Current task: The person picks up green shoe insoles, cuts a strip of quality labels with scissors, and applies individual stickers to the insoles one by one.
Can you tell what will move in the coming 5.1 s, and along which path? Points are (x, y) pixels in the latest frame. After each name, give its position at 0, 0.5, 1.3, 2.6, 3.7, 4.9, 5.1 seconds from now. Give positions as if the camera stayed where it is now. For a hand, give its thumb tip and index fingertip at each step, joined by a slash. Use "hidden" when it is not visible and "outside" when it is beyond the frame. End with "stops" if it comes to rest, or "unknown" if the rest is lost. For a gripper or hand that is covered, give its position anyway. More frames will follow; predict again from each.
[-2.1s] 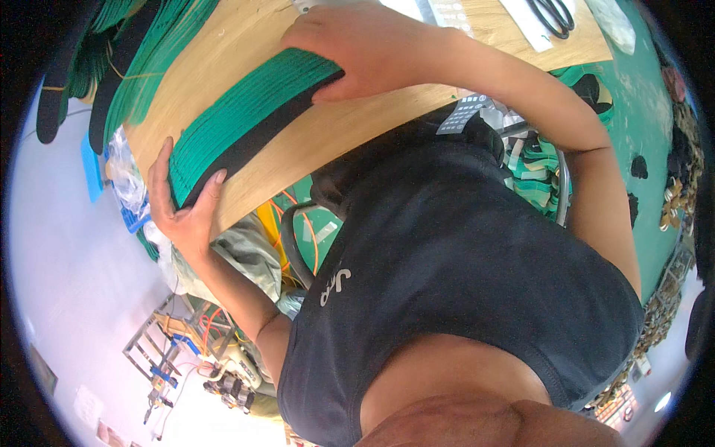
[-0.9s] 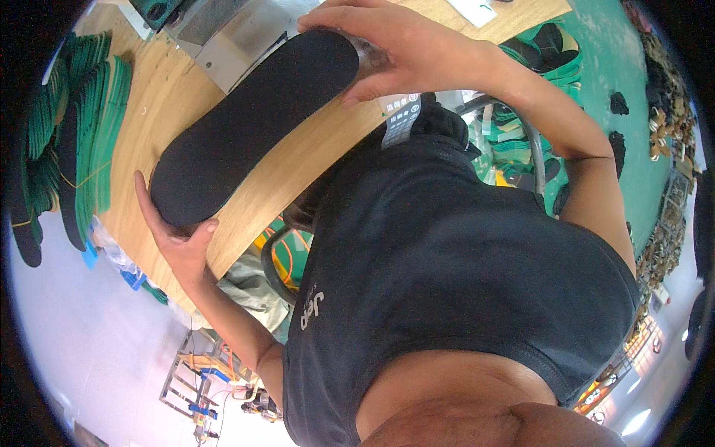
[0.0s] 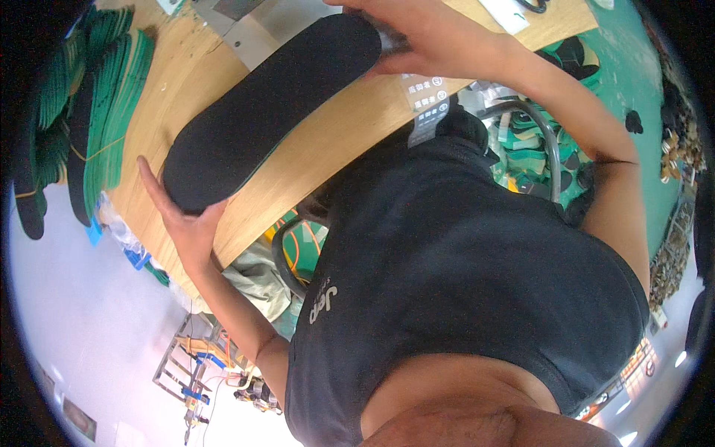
stack of green and black insoles: (268, 103) (215, 66) (218, 60) (232, 63) (232, 63) (218, 59) (224, 54)
clear strip of white printed labels: (423, 87) (423, 87) (423, 87) (423, 87) (254, 119) (323, 72) (324, 71)
left hand: (228, 189)/(144, 157) (194, 145)/(120, 123) (189, 144)/(117, 120) (187, 146)/(192, 121) (165, 87)/(171, 80) (232, 69)/(195, 29) (241, 69)/(206, 28)
right hand: (377, 65)/outside (323, 10)/outside (320, 4)/outside outside (254, 146)/(259, 148) (293, 24)/(292, 45) (291, 19)/(289, 41)

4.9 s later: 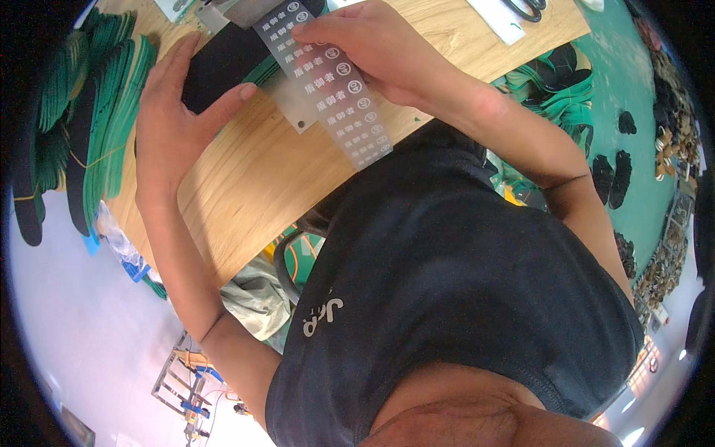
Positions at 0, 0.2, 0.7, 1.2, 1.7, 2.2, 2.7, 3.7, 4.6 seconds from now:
clear strip of white printed labels: (327, 84) (328, 83) (328, 84) (334, 95) (326, 86) (355, 68) (336, 82) (380, 69) (362, 69)
left hand: (239, 78)/(202, 36) (247, 79)/(212, 35) (249, 83)/(210, 40) (244, 83)/(204, 47) (245, 78)/(217, 36) (178, 100)/(175, 98) (182, 97)/(178, 102) (233, 80)/(203, 49) (168, 86)/(166, 80)
right hand: (300, 35)/(299, 56) (298, 30)/(295, 52) (298, 31)/(294, 55) (299, 31)/(297, 58) (303, 31)/(297, 50) (345, 0)/(340, 26) (308, 28)/(309, 53) (361, 15)/(356, 33) (339, 0)/(334, 27)

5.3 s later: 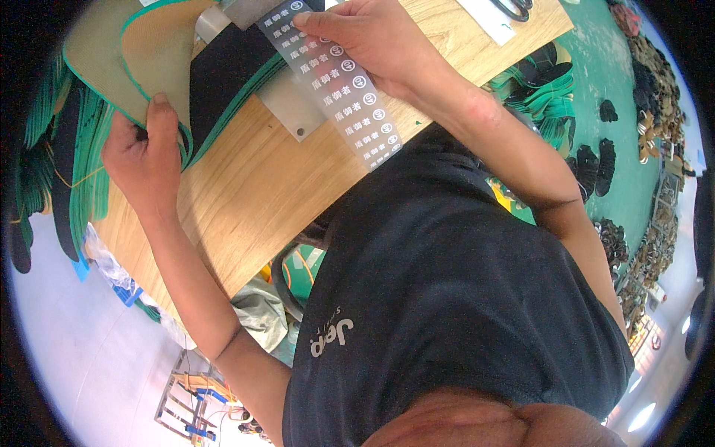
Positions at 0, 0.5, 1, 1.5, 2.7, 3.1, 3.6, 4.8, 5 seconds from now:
stack of green and black insoles: (210, 80) (215, 79) (209, 74) (189, 97) (200, 89) (180, 101) (187, 98) (179, 88) (164, 107)
clear strip of white printed labels: (332, 80) (337, 90) (373, 65) (333, 81) (363, 77) (339, 78) (345, 87) (348, 79) (330, 84)
left hand: (159, 91)/(158, 99) (182, 93)/(174, 98) (218, 90)/(188, 80) (135, 103)/(136, 94) (175, 100)/(158, 96) (140, 113)/(129, 99) (160, 106)/(148, 99) (154, 111)/(137, 94) (130, 120)/(117, 104)
right hand: (302, 16)/(309, 48) (303, 22)/(311, 51) (361, 11)/(356, 38) (304, 24)/(310, 50) (337, 11)/(340, 35) (308, 23)/(319, 46) (305, 23)/(320, 46) (328, 22)/(334, 46) (322, 41)/(331, 61)

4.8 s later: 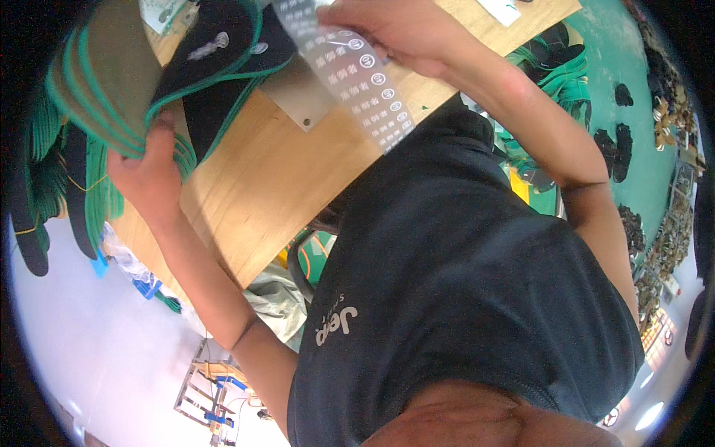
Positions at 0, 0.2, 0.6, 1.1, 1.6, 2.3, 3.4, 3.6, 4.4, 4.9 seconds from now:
stack of green and black insoles: (184, 89) (172, 109) (174, 109) (174, 109) (179, 107) (195, 88) (207, 87) (205, 90) (171, 129) (196, 89)
clear strip of white printed labels: (352, 69) (334, 75) (330, 78) (332, 77) (337, 84) (366, 70) (339, 87) (340, 80) (335, 81) (339, 89)
left hand: (161, 114)/(143, 99) (138, 124)/(124, 110) (151, 130)/(128, 112) (153, 128)/(132, 113) (158, 123)/(140, 113) (216, 110)/(195, 107) (227, 106)/(203, 93) (229, 107)/(204, 104) (154, 134)/(117, 118) (217, 120)/(178, 89)
right hand: (327, 14)/(335, 37) (322, 33)/(333, 52) (315, 36)/(328, 57) (318, 34)/(331, 55) (315, 38)/(329, 58) (353, 9)/(356, 33) (310, 26)/(326, 49) (320, 32)/(337, 57) (310, 30)/(328, 51) (308, 30)/(329, 54)

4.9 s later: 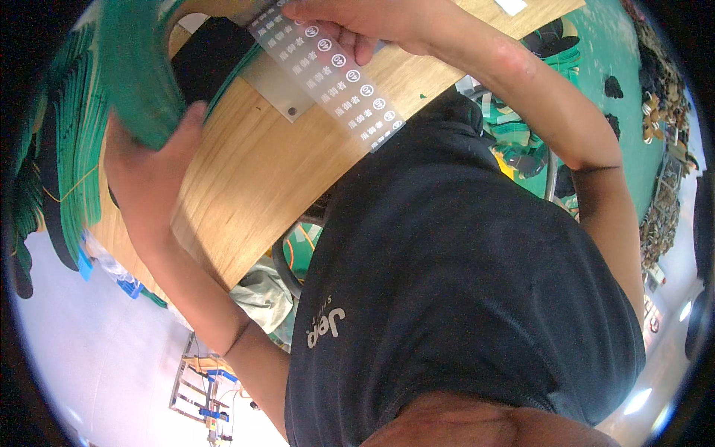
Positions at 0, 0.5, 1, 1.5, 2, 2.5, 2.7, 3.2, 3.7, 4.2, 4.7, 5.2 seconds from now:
stack of green and black insoles: (168, 78) (182, 65) (184, 60) (120, 136) (129, 129) (127, 134) stops
clear strip of white printed labels: (326, 73) (358, 56) (356, 46) (332, 54) (304, 77) (294, 102) (324, 68) (324, 68) (330, 62) (324, 66) stops
left hand: (192, 111)/(149, 80) (200, 100)/(149, 58) (190, 100)/(159, 63) (103, 150)/(70, 140) (112, 141)/(72, 124) (111, 145)/(65, 136) (107, 144)/(70, 136) (110, 150)/(68, 141) (111, 152)/(62, 143) (110, 160)/(59, 149) (109, 156)/(65, 153) (115, 160)/(59, 150)
right hand: (294, 7)/(316, 34) outside/(350, 8) outside outside/(329, 20) (292, 4)/(296, 28) (265, 53)/(277, 74) outside/(323, 23) outside/(324, 27) outside/(325, 10) (310, 2)/(332, 29) (307, 10)/(330, 35) (302, 13)/(323, 36)

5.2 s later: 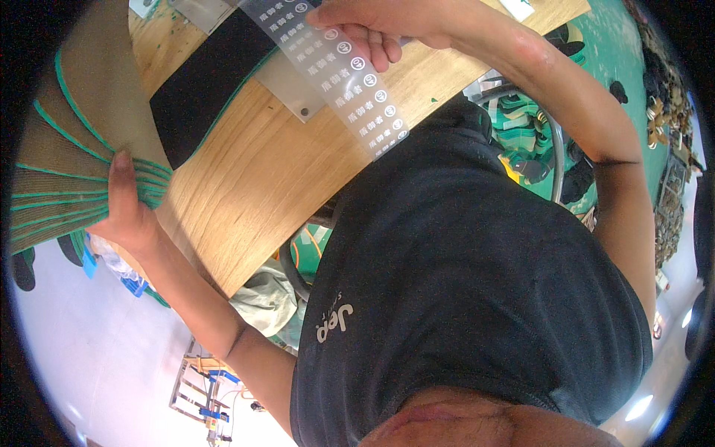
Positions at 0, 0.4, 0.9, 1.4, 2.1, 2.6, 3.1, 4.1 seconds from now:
stack of green and black insoles: (136, 136) (139, 132) (198, 74) (174, 78) (137, 139) stops
clear strip of white printed labels: (333, 69) (336, 77) (336, 75) (366, 65) (334, 70) (340, 70) (343, 75) (332, 68)
left hand: (124, 156)/(67, 144) (125, 147)/(73, 137) (217, 106)/(158, 51) (185, 113)/(139, 84) (119, 151)/(72, 143) (128, 149)/(78, 139) (126, 148)/(75, 145) (126, 154)/(84, 143)
right hand: (316, 16)/(337, 39) (320, 14)/(346, 39) (325, 15)/(346, 42) outside/(370, 8) (323, 16)/(343, 38) (326, 12)/(347, 36) stops

